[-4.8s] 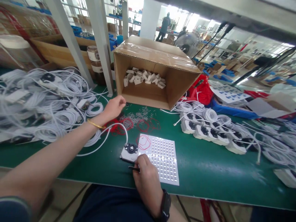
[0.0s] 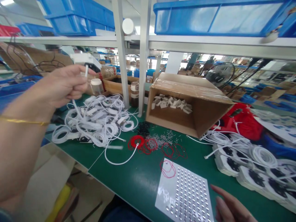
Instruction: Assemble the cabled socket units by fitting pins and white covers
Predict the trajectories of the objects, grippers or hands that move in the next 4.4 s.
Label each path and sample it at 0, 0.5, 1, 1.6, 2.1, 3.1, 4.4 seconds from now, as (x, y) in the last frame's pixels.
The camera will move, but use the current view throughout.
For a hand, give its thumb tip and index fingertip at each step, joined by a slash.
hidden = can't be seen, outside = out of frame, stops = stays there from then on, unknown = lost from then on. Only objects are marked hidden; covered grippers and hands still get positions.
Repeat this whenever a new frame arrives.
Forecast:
white cabled socket unit with green circuit board: (86, 62) (142, 166) (153, 173) (156, 179) (156, 179) (153, 174) (150, 171)
dark metal tweezers: hidden (158, 163) (167, 176) (165, 186) (181, 154) (187, 144) (162, 164)
thin red sealing ring: (169, 168) (169, 168) (169, 168) (169, 168) (169, 168) (177, 148) (152, 168)
left hand: (88, 81)/(95, 76) (137, 155)/(138, 162) (154, 186)/(150, 162) (155, 186)/(160, 169) (154, 186)/(160, 169) (155, 185)/(151, 161) (153, 184)/(150, 163)

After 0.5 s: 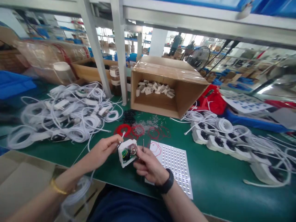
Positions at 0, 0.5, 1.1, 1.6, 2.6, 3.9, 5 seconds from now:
white cabled socket unit with green circuit board: (128, 152) (140, 156) (143, 161) (144, 161) (141, 156) (138, 155) (139, 159)
dark metal tweezers: (143, 147) (154, 155) (152, 164) (165, 135) (170, 124) (148, 147) (141, 143)
thin red sealing ring: (155, 149) (155, 149) (155, 149) (156, 148) (161, 129) (139, 152) (140, 158)
left hand: (122, 143)/(124, 149) (142, 167)/(138, 146) (143, 166)/(147, 151) (143, 167)/(147, 151) (143, 165)/(138, 146) (141, 165)/(137, 147) (141, 169)/(133, 153)
right hand: (137, 146)/(134, 151) (146, 152)/(146, 157) (148, 159)/(144, 160) (161, 140)/(162, 141) (164, 125)/(165, 128) (142, 149)/(144, 152) (137, 146)/(139, 149)

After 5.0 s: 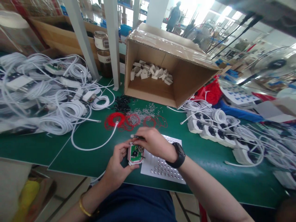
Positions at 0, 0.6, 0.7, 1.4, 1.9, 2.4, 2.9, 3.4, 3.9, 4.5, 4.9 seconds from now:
white cabled socket unit with green circuit board: (136, 153) (137, 156) (137, 156) (137, 154) (136, 160) (137, 155) (137, 155) (137, 160) (138, 163) (137, 159) (140, 157)
dark metal tweezers: (138, 137) (137, 133) (139, 135) (148, 151) (147, 159) (148, 159) (148, 161) (152, 142) (142, 142) (140, 138) (151, 108)
thin red sealing ring: (136, 152) (138, 155) (138, 156) (137, 154) (136, 160) (137, 156) (137, 155) (138, 160) (139, 163) (138, 159) (140, 157)
left hand: (137, 165)/(129, 147) (138, 166)/(135, 146) (138, 166)/(137, 147) (137, 166)/(132, 147) (135, 146)/(134, 148) (135, 161)/(133, 142) (136, 166)/(132, 141) (135, 172)/(131, 147) (135, 177)/(133, 154) (135, 167)/(135, 149) (132, 165)/(137, 148)
right hand: (133, 141)/(136, 144) (134, 145)/(142, 142) (137, 145)/(143, 144) (142, 152)/(140, 152) (141, 158)/(137, 152) (141, 162)/(136, 148) (136, 166)/(137, 149) (143, 148)/(138, 146) (138, 152)/(139, 152) (136, 147)/(137, 146) (144, 113)/(143, 117)

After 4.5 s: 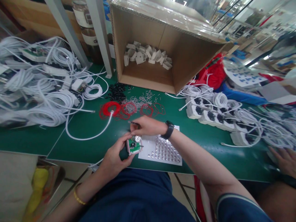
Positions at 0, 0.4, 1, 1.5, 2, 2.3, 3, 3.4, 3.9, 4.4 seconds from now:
white cabled socket unit with green circuit board: (133, 145) (136, 143) (135, 142) (134, 143) (134, 144) (134, 144) (133, 145) (136, 142) (140, 151) (142, 156)
dark metal tweezers: (136, 125) (146, 94) (136, 85) (138, 148) (134, 155) (137, 153) (137, 142) (170, 141) (173, 150) (176, 161)
thin red sealing ring: (134, 145) (136, 143) (135, 142) hidden hidden hidden hidden (136, 142) (140, 151) (143, 156)
left hand: (131, 153)/(131, 136) (128, 151)/(133, 135) (131, 149)/(133, 133) (133, 150)/(133, 133) (131, 151)/(134, 133) (132, 151)/(133, 133) (133, 150)/(133, 133) (135, 151)/(133, 133) (140, 163)/(139, 138) (141, 167)/(144, 144)
right hand: (131, 134)/(133, 133) (139, 100)/(139, 104) (137, 90)/(134, 88) (139, 143)/(133, 143) (137, 146)/(133, 145) (134, 145)/(135, 143) (132, 144)/(135, 144) (167, 141)/(167, 131) (175, 131)/(169, 129) (166, 154)/(165, 155)

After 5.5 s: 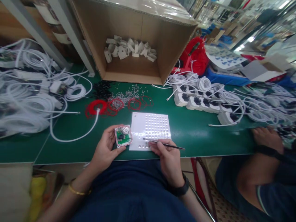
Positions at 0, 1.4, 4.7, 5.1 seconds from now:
white cabled socket unit with green circuit board: (123, 136) (121, 137) (122, 132) (130, 130)
dark metal tweezers: (164, 144) (145, 134) (179, 116) hidden
white square plastic cover: hidden hidden (176, 119) (148, 121)
left hand: (127, 145)/(120, 127) (125, 148)/(116, 128) (123, 134)/(115, 125) (130, 138)/(125, 119)
right hand: (157, 142)/(158, 142) (134, 134)/(135, 135) (175, 124)/(179, 116) (151, 114)/(142, 116)

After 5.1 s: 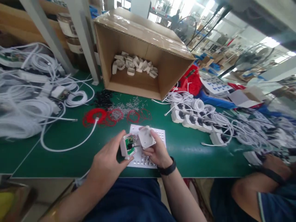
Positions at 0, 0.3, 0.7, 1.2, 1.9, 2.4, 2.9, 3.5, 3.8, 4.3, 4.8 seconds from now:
white cabled socket unit with green circuit board: (128, 146) (127, 146) (123, 148) (118, 150) (128, 140) (126, 148) (124, 141) (122, 142) (124, 140) (121, 137) (121, 138)
dark metal tweezers: hidden hidden hidden (136, 145) (137, 171) (141, 179) (138, 140) (128, 143) (148, 130) (143, 145) (145, 144)
white square plastic cover: (147, 137) (137, 142) (127, 145) (119, 146) (132, 138) (134, 143) (126, 138) (126, 142) (145, 132) stops
left hand: (128, 154)/(124, 133) (126, 151)/(127, 134) (123, 151)/(125, 132) (112, 140)/(117, 133) (100, 170)/(107, 161) (40, 158)/(49, 152) (113, 145)/(111, 117) (125, 149)/(124, 132) (127, 148)/(125, 132) (126, 146)/(120, 129) (125, 145)/(120, 129)
right hand: (151, 130)/(141, 131) (135, 140)/(130, 133) (126, 145)/(128, 130) (117, 156)/(121, 144) (136, 144)/(131, 145) (134, 152)/(131, 146) (123, 145)/(129, 139) (124, 152)/(122, 132) (139, 141)/(143, 127) (150, 141)/(137, 144) (138, 141)/(138, 141)

